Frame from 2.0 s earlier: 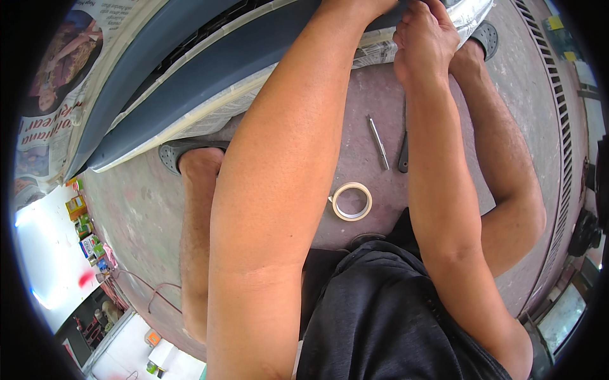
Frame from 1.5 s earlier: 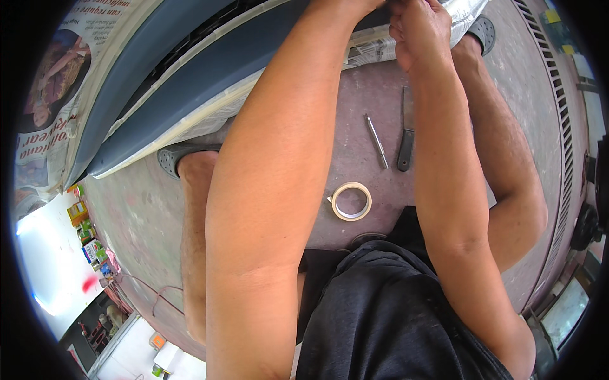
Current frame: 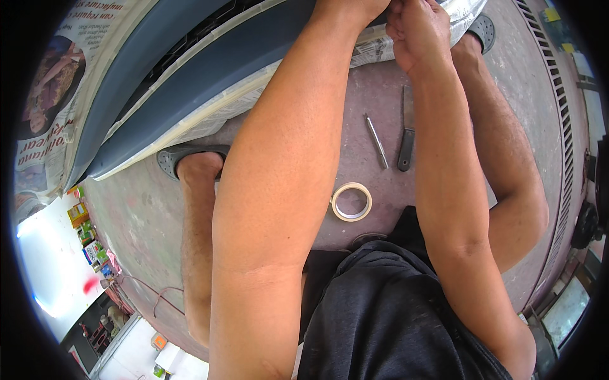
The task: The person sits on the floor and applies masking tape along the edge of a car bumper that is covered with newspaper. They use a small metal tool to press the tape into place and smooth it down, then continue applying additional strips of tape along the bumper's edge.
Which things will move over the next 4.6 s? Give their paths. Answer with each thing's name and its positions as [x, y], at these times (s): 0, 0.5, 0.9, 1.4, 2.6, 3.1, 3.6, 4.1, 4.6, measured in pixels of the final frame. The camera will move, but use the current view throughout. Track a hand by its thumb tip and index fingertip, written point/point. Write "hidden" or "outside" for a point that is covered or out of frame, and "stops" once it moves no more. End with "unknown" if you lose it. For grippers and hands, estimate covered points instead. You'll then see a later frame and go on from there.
right hand: outside outside outside [419, 4]/outside outside outside outside outside outside

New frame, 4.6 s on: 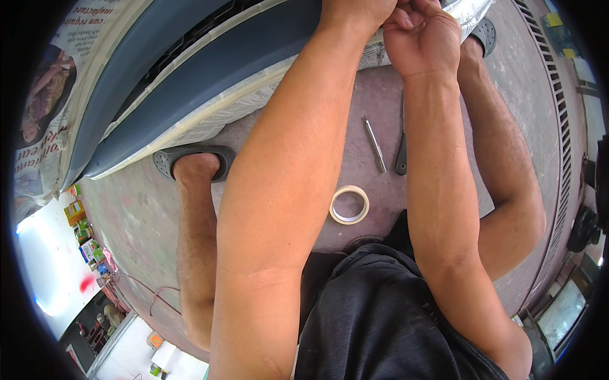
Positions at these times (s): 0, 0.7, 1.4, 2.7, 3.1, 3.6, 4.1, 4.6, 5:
left hand: outside outside outside outside outside outside [257, 74]/[261, 61] [199, 163]/[176, 177] [213, 177]/[169, 178]
right hand: outside outside outside outside outside outside [450, 35]/[442, 23] [403, 136]/[416, 127] [399, 138]/[414, 126]

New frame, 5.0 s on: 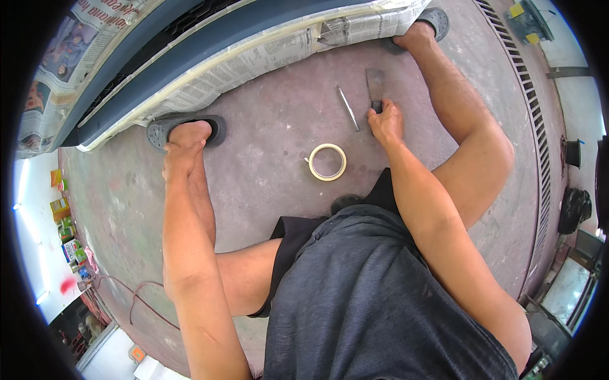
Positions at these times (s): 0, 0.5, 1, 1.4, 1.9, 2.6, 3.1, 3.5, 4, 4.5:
left hand: [204, 143]/[163, 146] outside outside outside outside outside outside outside outside outside
right hand: [371, 110]/[383, 101] [374, 110]/[388, 102] [343, 115]/[352, 105] [343, 117]/[349, 109] [345, 113]/[351, 107] [345, 111]/[350, 106] unknown

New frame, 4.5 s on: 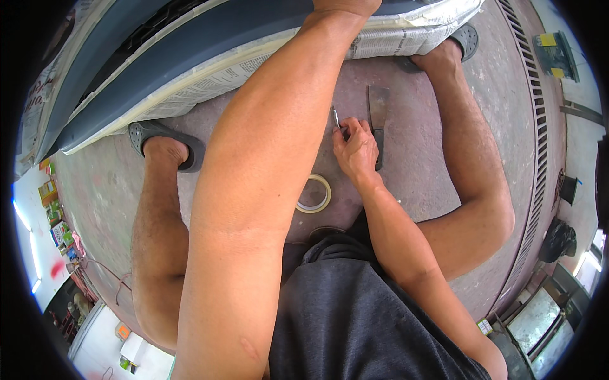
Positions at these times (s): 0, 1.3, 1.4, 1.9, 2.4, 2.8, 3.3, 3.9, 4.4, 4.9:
putty knife with black handle: [378, 127] [378, 127] [378, 127] [378, 126] [377, 103] [407, 40] [412, 30] [408, 22] [416, 20] [420, 22]
left hand: outside [242, 35]/[235, 39] [162, 84]/[171, 86] [174, 162]/[144, 166] stops
right hand: [338, 131]/[344, 126] [335, 131]/[342, 125] [338, 132]/[344, 124] [382, 132]/[396, 129] [375, 115]/[389, 95] [401, 52]/[415, 36] [409, 39]/[418, 26] [406, 29]/[416, 19] [417, 23]/[421, 13] [417, 20]/[423, 9]

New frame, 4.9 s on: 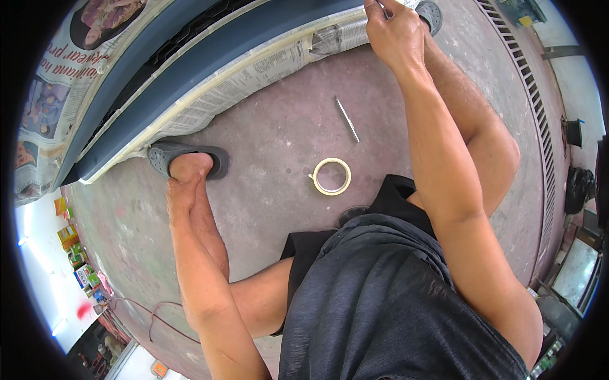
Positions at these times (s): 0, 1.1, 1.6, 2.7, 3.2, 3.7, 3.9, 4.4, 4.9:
putty knife with black handle: [378, 2] [376, 8] [372, 2] [372, 1] [384, 10] [386, 13] [383, 13] [374, 11] [381, 12]
right hand: [376, 2]/outside [378, 15]/[381, 6] [380, 8]/[380, 1] [379, 8]/outside [378, 1]/outside outside [374, 2]/outside [378, 15]/[380, 5] [379, 9]/outside

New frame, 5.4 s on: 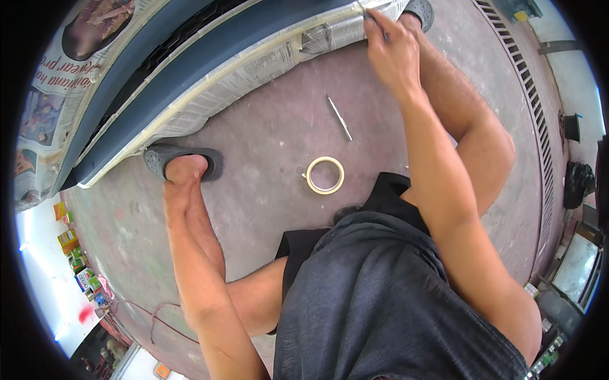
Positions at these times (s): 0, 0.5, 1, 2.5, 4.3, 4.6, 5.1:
putty knife with black handle: [367, 15] [359, 118] stops
right hand: [368, 23]/[370, 12] [356, 78]/[364, 59] outside outside/[331, 1] outside outside [419, 47]/[440, 55]

